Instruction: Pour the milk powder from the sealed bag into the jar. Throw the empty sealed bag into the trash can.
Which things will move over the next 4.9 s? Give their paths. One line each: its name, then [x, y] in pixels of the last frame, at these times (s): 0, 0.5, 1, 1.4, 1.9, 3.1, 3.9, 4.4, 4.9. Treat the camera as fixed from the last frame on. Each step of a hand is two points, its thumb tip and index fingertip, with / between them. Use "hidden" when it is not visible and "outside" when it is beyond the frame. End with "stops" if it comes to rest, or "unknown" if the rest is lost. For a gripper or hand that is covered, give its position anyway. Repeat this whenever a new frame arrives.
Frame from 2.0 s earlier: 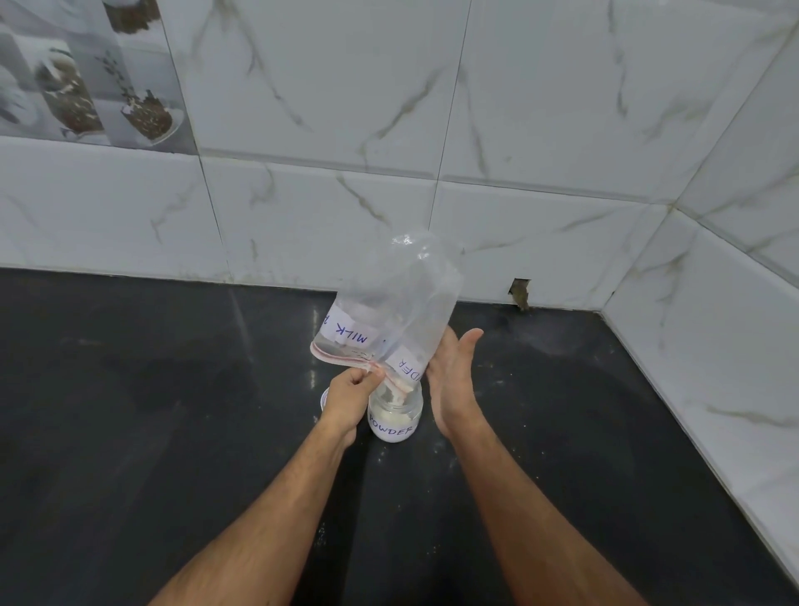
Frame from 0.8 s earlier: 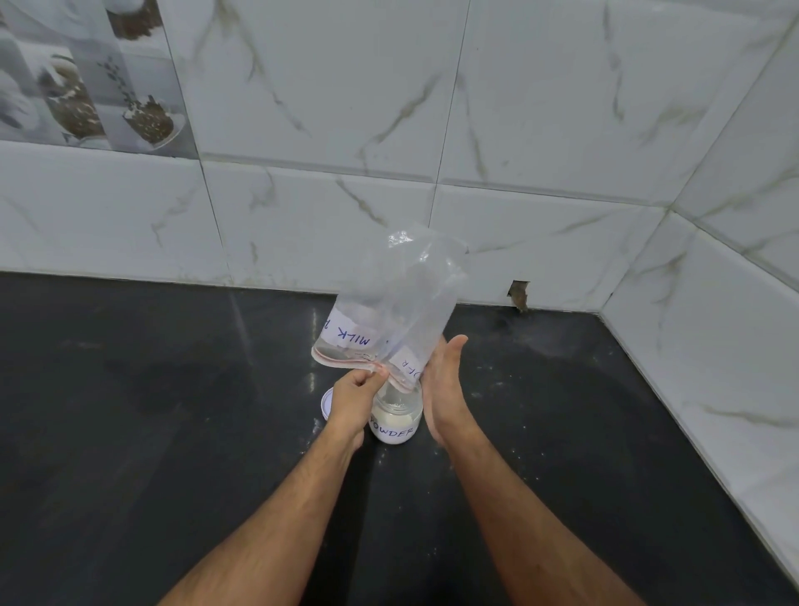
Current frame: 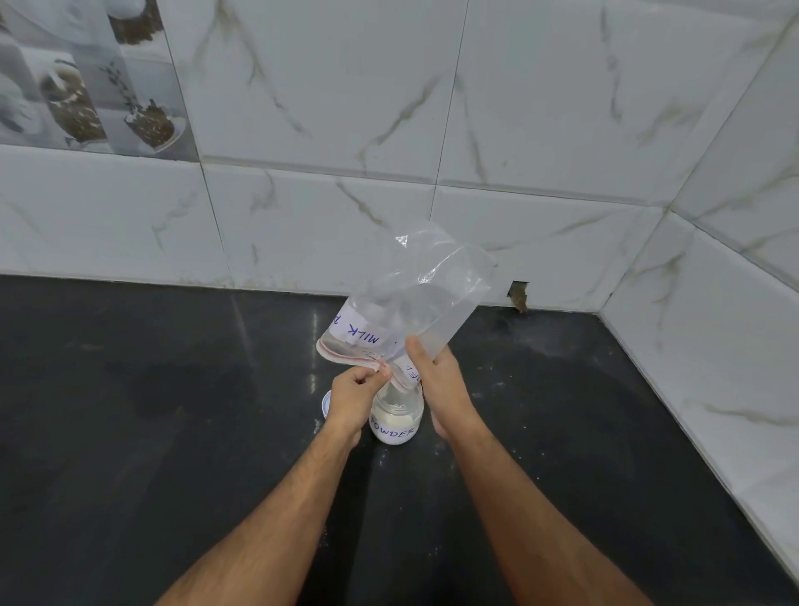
clear zip bag labeled milk powder: [404, 306] [438, 316] [464, 304] [451, 308] [457, 290] [442, 287] [518, 326] [659, 437] outside
left hand: [390, 371]/[393, 376] [396, 352]/[399, 339] [416, 315]/[412, 300] [440, 256]/[435, 267] [412, 229]/[410, 237] [369, 235]/[369, 254] [464, 306]/[467, 288] [583, 406]/[594, 382] [687, 577]/[688, 573]
right hand: [409, 335]/[402, 329] [460, 322]/[452, 318] [487, 335]/[474, 328] [509, 305]/[507, 311] [534, 247]/[538, 258] [523, 244]/[525, 282] [589, 337]/[586, 318] [772, 473]/[769, 440] outside

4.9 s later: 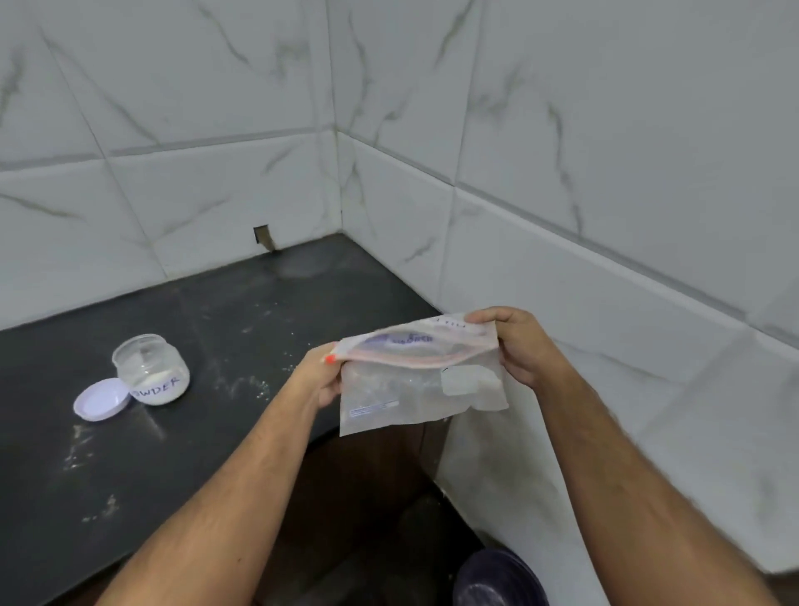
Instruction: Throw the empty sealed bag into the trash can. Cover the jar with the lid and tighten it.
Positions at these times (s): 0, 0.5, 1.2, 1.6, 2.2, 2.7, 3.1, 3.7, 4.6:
clear zip bag labeled milk powder: [421, 372] [485, 426] [504, 442] [505, 518] outside outside outside outside hidden
left hand: [365, 353]/[369, 351] [434, 397]/[439, 400] [440, 405]/[427, 427] [499, 528]/[484, 517] outside/[484, 604] outside outside/[475, 595] [425, 447]/[422, 409] [108, 327]/[88, 294]
right hand: [476, 331]/[467, 325] [552, 402]/[543, 393] [529, 463]/[521, 449] [519, 546]/[517, 529] outside outside outside [447, 426]/[459, 403] [154, 316]/[187, 280]

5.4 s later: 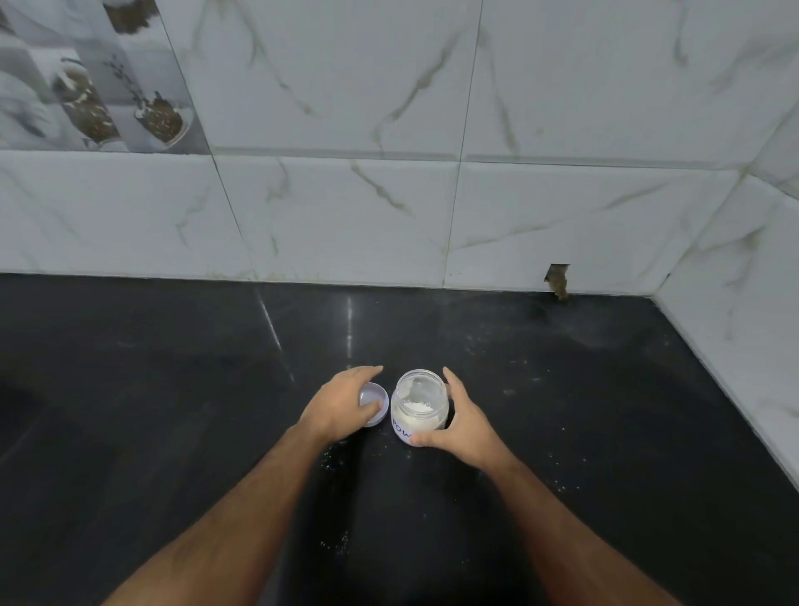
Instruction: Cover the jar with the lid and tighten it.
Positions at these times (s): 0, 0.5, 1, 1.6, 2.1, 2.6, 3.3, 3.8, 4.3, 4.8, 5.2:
clear labeled jar: [419, 406] [418, 393] [454, 376] [445, 368] [437, 361] [424, 365] [435, 362] [429, 363] [440, 365] [445, 368] [433, 373]
pale lavender jar lid: [372, 404] [369, 403] [377, 401] [404, 309] [417, 317] [419, 321] [429, 319] [424, 317] [435, 321] [442, 321] [431, 326]
left hand: [373, 403]/[377, 368] [366, 408]/[363, 372] [383, 422]/[376, 374] [404, 292]/[402, 307] [422, 308]/[411, 293] [436, 293]/[431, 329] [425, 316]/[418, 302] [447, 314]/[429, 280] [424, 318]/[416, 289] [427, 323]/[413, 291] [472, 318]/[442, 300]
right hand: [414, 444]/[445, 373] [400, 426]/[430, 384] [434, 408]/[468, 364] [424, 396]/[457, 352] [416, 381]/[451, 338] [400, 384]/[439, 336] [410, 375]/[456, 330] [401, 379]/[448, 327] [411, 377]/[465, 330] [417, 379]/[469, 332] [401, 391]/[455, 339]

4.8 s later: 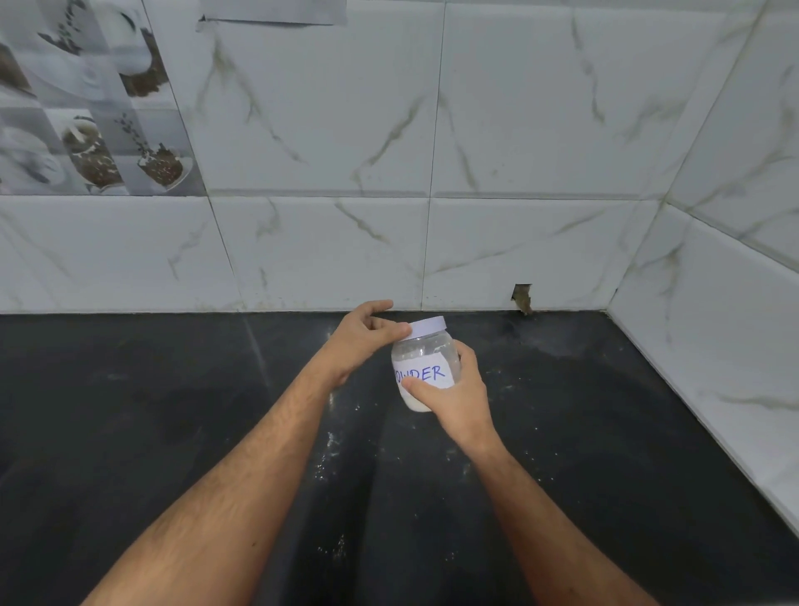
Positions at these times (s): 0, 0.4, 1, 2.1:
clear labeled jar: [426, 367] [416, 370] [422, 369] [445, 365]
pale lavender jar lid: [421, 329] [412, 333] [420, 323] [443, 335]
left hand: [409, 330]/[395, 306] [446, 322]/[420, 312] [442, 327]/[428, 313] [427, 343]/[428, 335]
right hand: [403, 379]/[445, 337] [389, 388]/[433, 343] [400, 386]/[432, 339] [460, 376]/[454, 347]

